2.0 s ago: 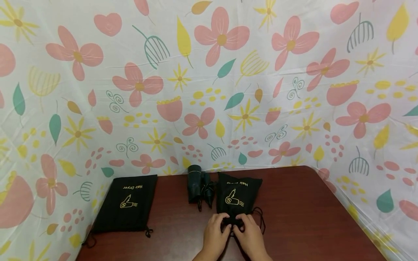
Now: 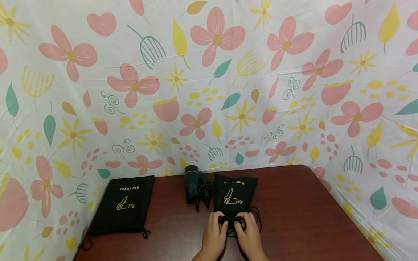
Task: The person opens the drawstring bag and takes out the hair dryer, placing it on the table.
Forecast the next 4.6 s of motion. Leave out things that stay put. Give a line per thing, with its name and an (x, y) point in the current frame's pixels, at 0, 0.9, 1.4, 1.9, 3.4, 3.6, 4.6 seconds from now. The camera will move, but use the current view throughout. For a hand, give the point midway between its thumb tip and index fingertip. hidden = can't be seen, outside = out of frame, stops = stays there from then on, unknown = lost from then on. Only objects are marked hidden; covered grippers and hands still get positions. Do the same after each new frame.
right hand: (243, 219) (241, 222) (242, 222) (243, 222) (245, 219) (245, 219) (252, 215)

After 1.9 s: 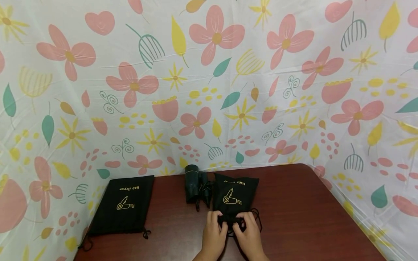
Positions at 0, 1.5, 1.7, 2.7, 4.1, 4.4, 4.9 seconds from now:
left hand: (230, 218) (228, 219) (228, 218) (225, 216) (221, 216) (218, 217) (215, 216)
right hand: (243, 221) (245, 219) (246, 218) (252, 215) (254, 213) (257, 215) (260, 216)

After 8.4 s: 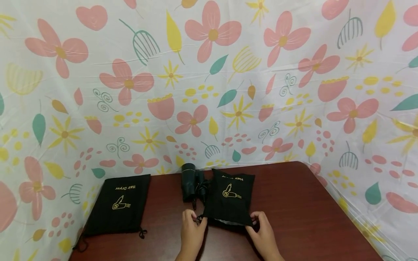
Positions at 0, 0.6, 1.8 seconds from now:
left hand: (207, 218) (218, 216) (236, 220)

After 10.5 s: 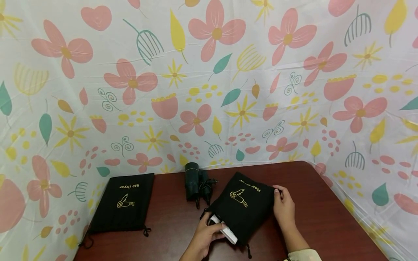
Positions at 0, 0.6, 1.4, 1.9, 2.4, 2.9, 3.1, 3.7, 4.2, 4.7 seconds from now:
black drawstring bag: (241, 205) (244, 203) (250, 201) (251, 200) (254, 199) (259, 198) (261, 197) (265, 198) stops
white folding hair dryer: (227, 231) (229, 228) (230, 225) (230, 224) (230, 222) (229, 221) (230, 220) (229, 219) (229, 219) hidden
right hand: (282, 188) (286, 186) (291, 184) (292, 182) (296, 183) (302, 184) (304, 185) (301, 186) (277, 187) (260, 192)

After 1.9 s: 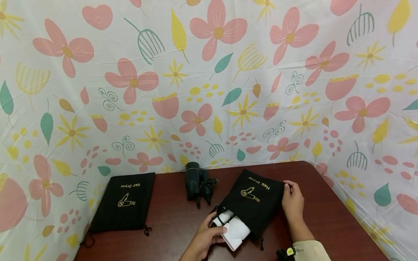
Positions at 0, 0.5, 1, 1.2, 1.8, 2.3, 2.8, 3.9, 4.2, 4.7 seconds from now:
black drawstring bag: (251, 200) (255, 199) (260, 198) (262, 197) (265, 198) stops
right hand: (293, 182) (297, 183) (303, 184) (305, 186) (302, 186) (278, 187) (261, 192) (255, 200) (256, 199) (258, 199)

